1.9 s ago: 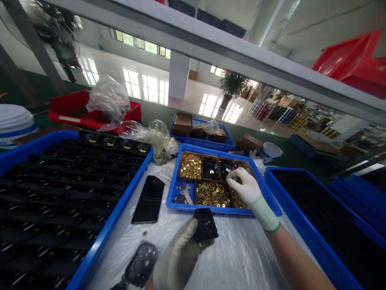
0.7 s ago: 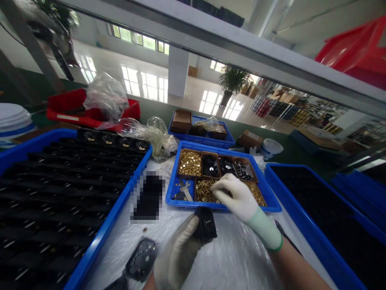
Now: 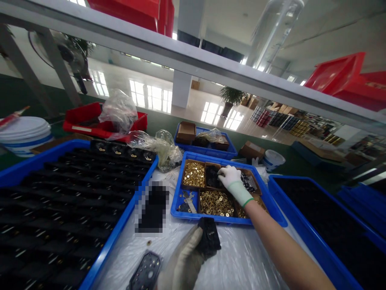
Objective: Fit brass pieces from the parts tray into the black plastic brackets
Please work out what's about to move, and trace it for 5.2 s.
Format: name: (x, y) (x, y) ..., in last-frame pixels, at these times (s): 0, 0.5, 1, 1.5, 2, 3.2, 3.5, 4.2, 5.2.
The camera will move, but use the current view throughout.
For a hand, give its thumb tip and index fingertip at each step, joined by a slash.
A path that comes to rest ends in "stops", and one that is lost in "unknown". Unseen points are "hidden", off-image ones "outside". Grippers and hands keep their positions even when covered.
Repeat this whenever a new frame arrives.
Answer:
right hand: (219, 176)/(218, 175) (221, 179)/(218, 178) (224, 195)/(219, 194) (214, 228)/(210, 230) (214, 227)/(211, 232) (211, 199)/(204, 200) (202, 171)/(202, 172) (193, 171)/(195, 164) (201, 168)/(200, 169)

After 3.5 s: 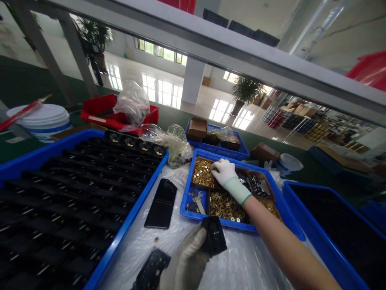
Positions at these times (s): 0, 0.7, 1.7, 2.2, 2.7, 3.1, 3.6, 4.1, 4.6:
small brass disc: hidden hidden (210, 166) (213, 228) (212, 242) (214, 244) (214, 245) hidden hidden
right hand: (213, 171)/(212, 171) (202, 170)/(205, 163) (211, 168)/(211, 168) (218, 225)/(217, 233) (217, 237)/(216, 247) (219, 245)/(215, 251) (218, 246)/(216, 254) (230, 212)/(222, 211) (226, 207)/(223, 210)

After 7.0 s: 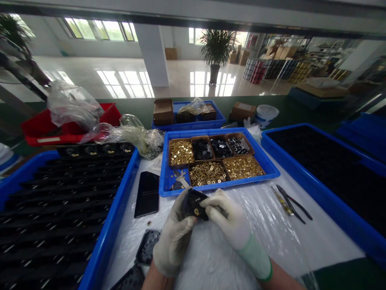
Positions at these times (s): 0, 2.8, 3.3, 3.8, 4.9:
keyhole-shaped brass piece: (197, 212) (189, 212) (188, 211) (187, 211) (193, 217)
small brass ring: hidden hidden (242, 165) (221, 185) (196, 218)
left hand: (192, 215)/(190, 190) (187, 205)/(191, 202) unknown
right hand: (207, 208)/(199, 208) (240, 172)/(239, 173) (243, 166)/(241, 167) (224, 184)/(222, 180) (198, 221)/(198, 223)

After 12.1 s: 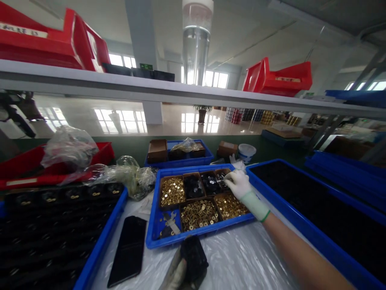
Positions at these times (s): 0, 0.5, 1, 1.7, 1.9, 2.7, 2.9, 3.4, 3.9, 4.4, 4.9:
black plastic bracket: hidden (197, 262) (201, 266) (198, 262) (197, 260) (192, 258) (190, 258) stops
small metal pin: (224, 179) (201, 253) (205, 259) (202, 253) hidden hidden hidden hidden hidden hidden hidden
right hand: (225, 181)/(224, 183) (212, 243)/(208, 251) (211, 252)/(210, 261) (207, 239)/(206, 247) (216, 193)/(215, 195) (211, 184)/(214, 182) (210, 185)/(210, 187) (192, 243)/(189, 253) (191, 248)/(188, 259) (202, 194)/(200, 194) (197, 189)/(197, 190)

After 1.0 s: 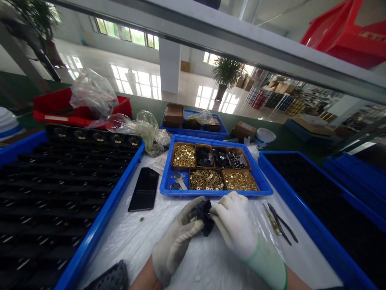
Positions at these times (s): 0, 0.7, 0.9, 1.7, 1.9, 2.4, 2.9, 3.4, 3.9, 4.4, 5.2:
black plastic bracket: (204, 217) (201, 213) (200, 212) (197, 209) (195, 209) stops
left hand: (199, 221)/(201, 199) (193, 214)/(200, 197) (193, 213)/(198, 196) (187, 210)/(194, 195) (184, 207)/(190, 197) (185, 205)/(192, 197) (186, 209)/(194, 195) (187, 206)/(194, 193) (187, 206)/(194, 193) stops
right hand: (214, 210)/(212, 215) (212, 200)/(210, 205) (225, 167)/(223, 169) (220, 159)/(224, 158) (221, 158)/(220, 160) (199, 199)/(196, 205) (197, 202)/(194, 208) (211, 164)/(209, 165) (207, 159)/(207, 160) (201, 197)/(199, 202) (201, 203)/(197, 208)

